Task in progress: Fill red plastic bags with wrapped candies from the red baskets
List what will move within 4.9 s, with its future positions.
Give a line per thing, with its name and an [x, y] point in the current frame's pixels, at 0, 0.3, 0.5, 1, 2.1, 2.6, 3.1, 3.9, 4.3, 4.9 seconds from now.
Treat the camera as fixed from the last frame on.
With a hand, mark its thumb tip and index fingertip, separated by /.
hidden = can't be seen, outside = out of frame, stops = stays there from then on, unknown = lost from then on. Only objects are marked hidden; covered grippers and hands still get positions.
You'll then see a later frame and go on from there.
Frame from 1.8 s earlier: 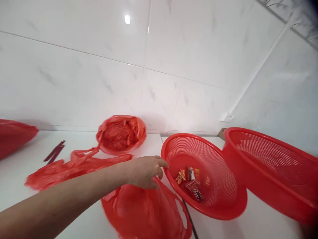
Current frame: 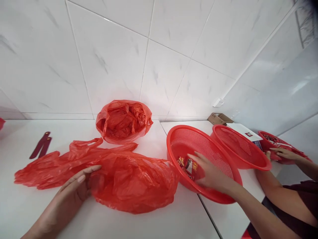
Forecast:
red plastic bag: [134, 183] [134, 183] [134, 183] [134, 183] [134, 183] [134, 183] [134, 183] [134, 183] [134, 183] [146, 173]
bunch of red, white and black wrapped candies: [188, 166] [188, 162] [187, 158] [187, 150] [138, 183] [138, 183] [138, 183] [138, 183] [138, 183] [143, 168]
small red candy with gold lettering: hidden hidden hidden [194, 180] [194, 180] [173, 148] [176, 145] [153, 191] [153, 191] hidden
left hand: [88, 174]/[98, 166] [88, 179]/[98, 170] [88, 178]/[98, 170] [93, 182]/[104, 172] [93, 179]/[103, 171] [95, 180]/[104, 172] [94, 182]/[104, 173] [97, 181]/[106, 174] [107, 181]/[115, 172] [117, 130]/[119, 134]

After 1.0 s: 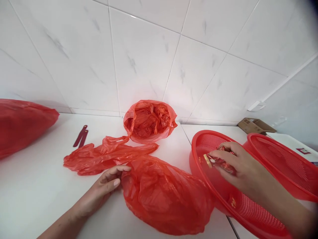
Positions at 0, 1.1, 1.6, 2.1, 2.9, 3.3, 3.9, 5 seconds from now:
red plastic bag: [166, 196] [166, 196] [166, 196] [166, 196] [166, 196] [166, 196] [181, 186] [170, 198]
bunch of red, white and black wrapped candies: [220, 161] [159, 186] [159, 186] [159, 186] [159, 186] [159, 186] [169, 174] hidden
small red candy with gold lettering: [233, 202] [233, 202] [202, 156] [205, 153] [176, 199] [176, 199] hidden hidden
left hand: [122, 179]/[130, 170] [121, 175]/[129, 168] [123, 177]/[130, 169] [122, 178]/[130, 170] [124, 178]/[131, 172] [133, 179]/[140, 172] [153, 133]/[154, 137] [153, 132]/[153, 132]

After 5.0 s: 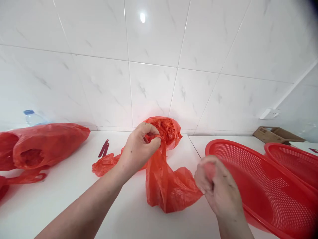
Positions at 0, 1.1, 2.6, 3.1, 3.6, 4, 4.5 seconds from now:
red plastic bag: [168, 183] [167, 192] [154, 212] [28, 193] outside stops
red plastic bag: [109, 163] [109, 163] [109, 163] [109, 163] [128, 167] [157, 185] [159, 173]
left hand: [157, 140]/[157, 140] [167, 166]/[167, 168] [143, 221]/[142, 224] [24, 195]/[29, 174] [123, 164]/[117, 148] [148, 177]/[147, 183] [128, 166]/[126, 168]
right hand: [208, 165]/[203, 170] [174, 172]/[168, 159] unknown

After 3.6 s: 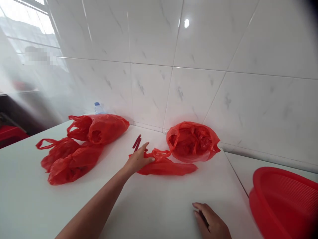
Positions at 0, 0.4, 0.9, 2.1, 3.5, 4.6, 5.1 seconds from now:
red plastic bag: [163, 165] [188, 195] [193, 183] [197, 196] [188, 195] [200, 209] [197, 207]
left hand: [154, 159]/[150, 143] [177, 182]/[175, 187] [160, 164]/[157, 165] [178, 184]/[174, 182] unknown
right hand: [197, 211]/[193, 207] [204, 212]/[201, 201] [225, 207]/[233, 196] [202, 213]/[197, 205] [206, 218]/[207, 199] [202, 216]/[202, 191] [202, 223]/[202, 191]

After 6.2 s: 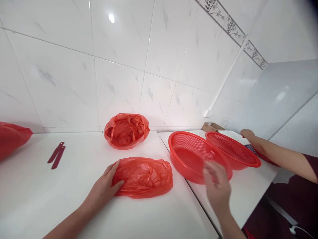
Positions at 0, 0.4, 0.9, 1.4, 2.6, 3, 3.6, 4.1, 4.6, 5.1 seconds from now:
red perforated plastic basket: [232, 150] [232, 150] [232, 150] [232, 150] [202, 132] [200, 133] [190, 134] [179, 143] [182, 143] [180, 155]
red perforated plastic basket: [198, 157] [198, 157] [193, 154] [193, 153] [224, 171] stops
red and gold wrapped candy: hidden hidden hidden hidden hidden hidden hidden [175, 140] [173, 143] [170, 147]
right hand: [197, 174]/[196, 165] [228, 167]/[231, 164] [223, 164]/[219, 161] [201, 180]/[205, 175] [192, 136]/[198, 133] [195, 136]/[200, 133] [182, 137]/[184, 137] [168, 149]/[174, 150] [176, 146]/[178, 147] [170, 172]/[180, 176]

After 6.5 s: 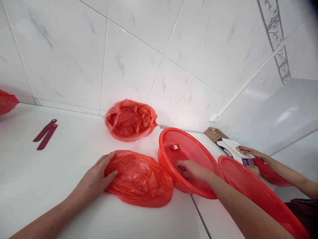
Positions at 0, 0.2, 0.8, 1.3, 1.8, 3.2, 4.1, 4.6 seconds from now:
red plastic bag: [139, 179] [139, 179] [140, 186] [143, 185] [143, 187] [137, 183] [141, 181] [142, 182]
bunch of dark red and white wrapped candies: [183, 170] [187, 163] [149, 184] [128, 178] stops
red and gold wrapped candy: [175, 147] [175, 147] [175, 147] [173, 147] [174, 142] [141, 176] [135, 174] [145, 171]
left hand: [116, 168]/[117, 152] [115, 169]/[117, 152] [114, 172]/[120, 153] [113, 170]/[119, 152] [113, 170]/[119, 152] [125, 178]/[129, 164] [125, 176]/[129, 162] [127, 182]/[130, 173]
right hand: [187, 176]/[183, 174] [188, 164]/[182, 160] [154, 175]/[137, 174] [170, 135]/[172, 135] [171, 138]/[173, 138] [138, 178]/[137, 173] [139, 176]/[138, 170] [148, 167]/[146, 165]

